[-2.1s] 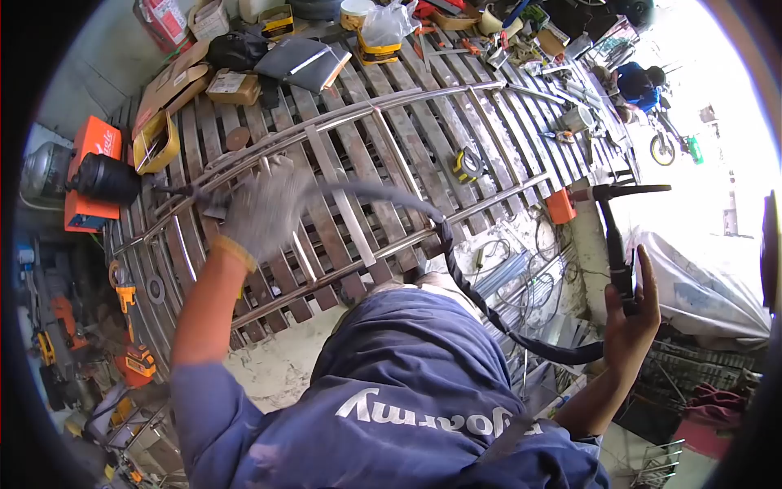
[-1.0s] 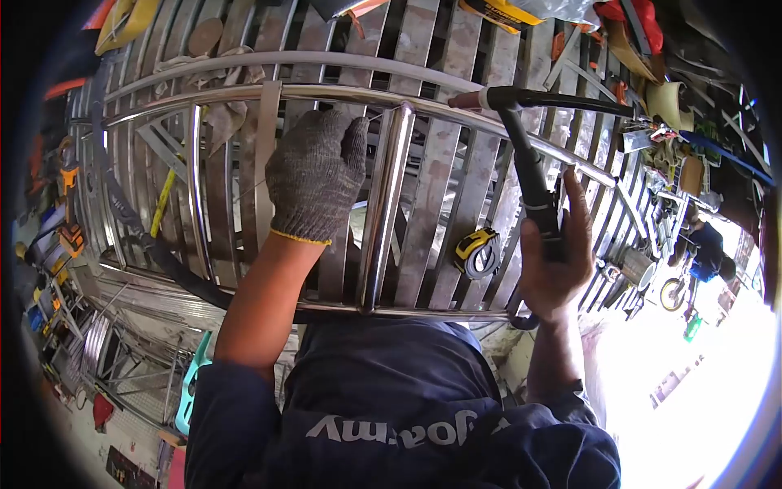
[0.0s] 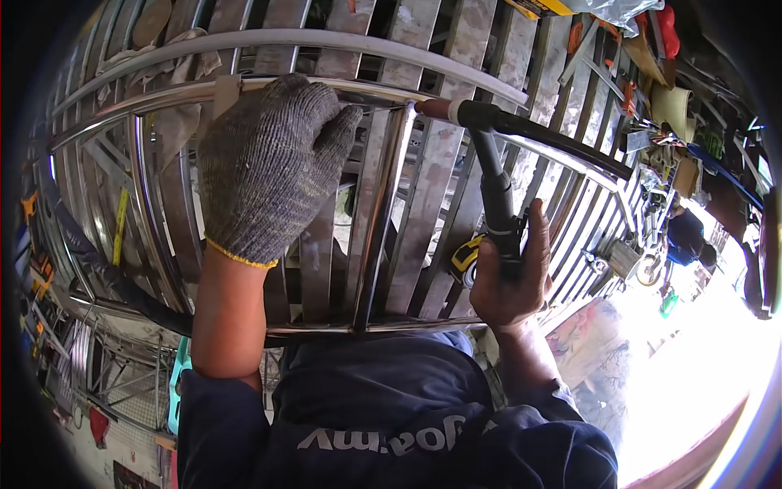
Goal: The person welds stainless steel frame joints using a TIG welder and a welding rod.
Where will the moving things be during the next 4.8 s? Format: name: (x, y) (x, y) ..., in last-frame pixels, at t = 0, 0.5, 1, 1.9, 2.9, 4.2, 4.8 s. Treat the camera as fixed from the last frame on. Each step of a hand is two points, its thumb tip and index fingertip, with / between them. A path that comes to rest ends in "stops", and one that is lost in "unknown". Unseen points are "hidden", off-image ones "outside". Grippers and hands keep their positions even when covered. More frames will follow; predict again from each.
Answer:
black TIG welding torch with cable: (495, 183) (490, 181) (484, 183) (492, 177) (575, 111) (516, 147) (517, 152)
left hand: (352, 119)/(335, 112) (354, 117)/(338, 110) (349, 119)/(334, 113) (344, 118)/(334, 111) (346, 118)/(338, 104) (335, 132)/(326, 117) (349, 128)/(339, 113)
right hand: (489, 240)/(538, 204) (484, 238)/(534, 199) (471, 246)/(523, 204) (486, 241)/(539, 202) (564, 166)/(612, 132) (528, 183)/(555, 150) (528, 184)/(551, 151)

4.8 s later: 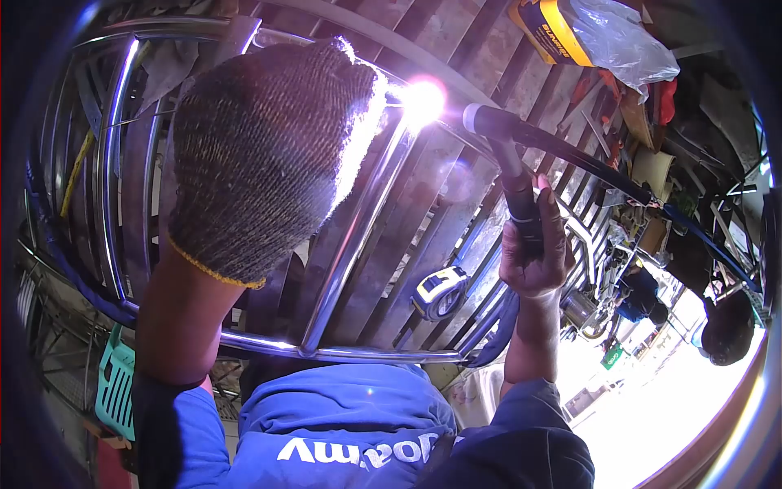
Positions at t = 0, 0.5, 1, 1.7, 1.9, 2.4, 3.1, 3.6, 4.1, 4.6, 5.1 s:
black TIG welding torch with cable: (517, 183) (517, 183) (518, 184) (547, 198) (560, 233) (485, 456) (388, 251) (401, 231) (402, 221) stops
thin welding filler rod: (386, 103) (387, 105) (386, 106) (376, 96) (383, 95) (381, 106) (387, 111) (384, 126) (386, 119) stops
left hand: (366, 108)/(359, 89) (345, 119)/(340, 100) (345, 110)/(340, 94) (355, 101)/(352, 83) (371, 104)/(355, 89) (370, 110)/(342, 87) (368, 108)/(338, 108) (370, 132)/(341, 143) (373, 122)/(339, 129) (375, 120)/(335, 131) (378, 125)/(339, 123)
right hand: (519, 219)/(555, 188) (519, 218)/(557, 188) (517, 217)/(560, 190) (518, 264)/(590, 241) (528, 295)/(599, 272) outside/(503, 479) (310, 282)/(398, 313) (319, 271)/(414, 294) (324, 265)/(417, 283) (324, 265)/(413, 277) (326, 261)/(409, 265)

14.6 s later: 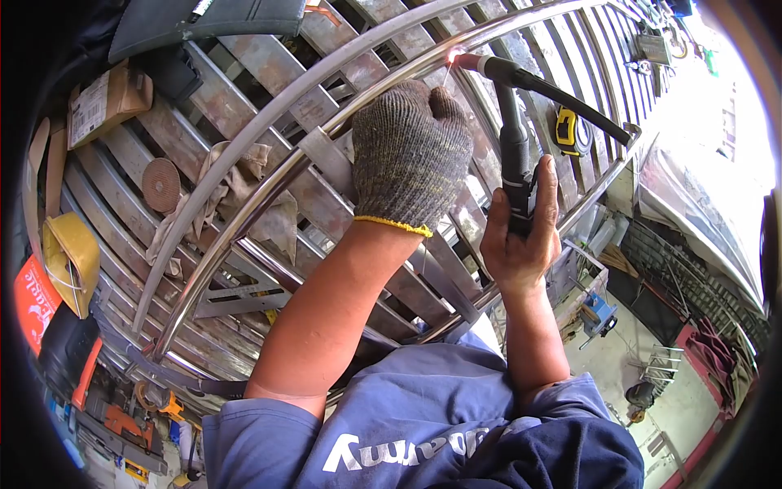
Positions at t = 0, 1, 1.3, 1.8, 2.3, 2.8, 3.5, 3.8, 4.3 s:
left hand: (447, 93)/(432, 117) (444, 92)/(428, 117) (452, 97)/(431, 111) (441, 92)/(427, 116) (463, 101)/(436, 110) (441, 92)/(428, 114) stops

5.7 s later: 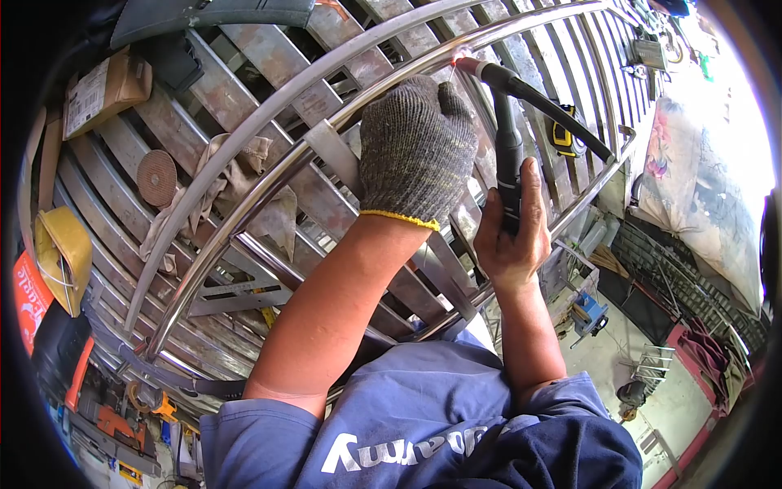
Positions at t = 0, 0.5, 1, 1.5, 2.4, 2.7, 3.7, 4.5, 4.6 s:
black TIG welding torch with cable: (508, 138) (509, 139) (505, 140) (507, 138) (507, 140) (503, 140) (619, 210) (592, 168) (591, 164)
thin welding filler rod: (450, 79) (450, 79) (450, 79) (450, 79) (450, 78) (449, 79) (418, 266) (441, 373) (439, 381)
left hand: (451, 91)/(436, 111) (451, 87)/(439, 111) (451, 97)/(439, 106) (449, 85)/(437, 109) (448, 87)/(438, 110) (446, 87)/(438, 107) (417, 272)/(424, 274) (437, 379)/(436, 372) (437, 391)/(435, 386)
right hand: (495, 191)/(534, 159) (496, 194)/(537, 166) (495, 199)/(529, 160) (496, 192)/(539, 166) (494, 195)/(537, 169) (494, 192)/(528, 163) (599, 249)/(646, 232) (596, 200)/(616, 161) (596, 199)/(613, 159)

